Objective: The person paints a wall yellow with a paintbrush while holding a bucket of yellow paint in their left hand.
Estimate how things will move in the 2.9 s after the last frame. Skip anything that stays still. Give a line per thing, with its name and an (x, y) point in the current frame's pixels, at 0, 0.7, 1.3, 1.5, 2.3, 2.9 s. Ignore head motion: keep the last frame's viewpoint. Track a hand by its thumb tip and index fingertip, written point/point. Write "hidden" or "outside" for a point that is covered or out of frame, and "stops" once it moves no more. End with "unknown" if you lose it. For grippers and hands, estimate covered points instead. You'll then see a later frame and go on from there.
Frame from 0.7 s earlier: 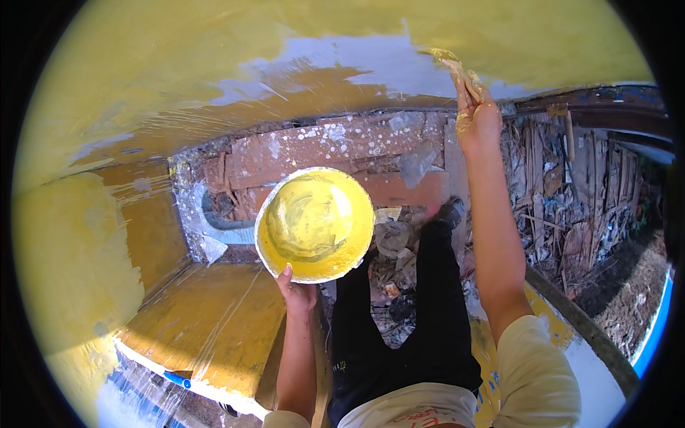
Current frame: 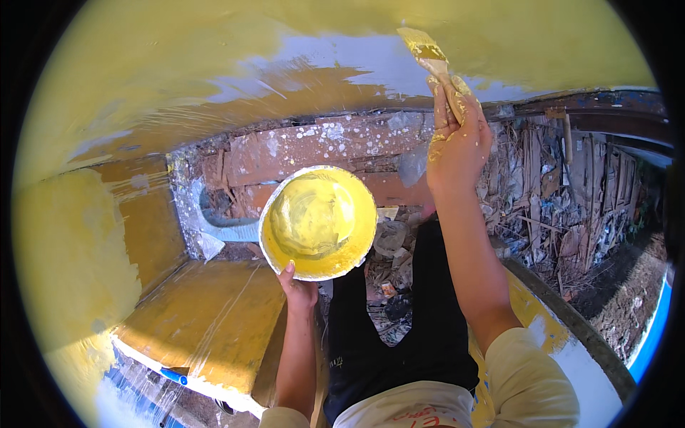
white-rimmed bucket of yellow paint: (318, 223) (317, 220) (334, 211) (347, 202) (424, 171) (400, 156)
wooden paintbrush with red tip: (438, 68) (451, 53) (471, 97) (507, 86) (506, 183) (523, 107)
left hand: (287, 264)/(291, 238) (286, 262)/(290, 236) (303, 251)/(306, 224) (319, 240)/(317, 216) (394, 205)/(383, 183) (379, 183)/(368, 168)
right hand: (463, 96)/(450, 83) (474, 79)/(461, 69) (479, 110)/(473, 101) (514, 110)/(506, 96) (509, 194)/(508, 185) (526, 126)/(531, 116)

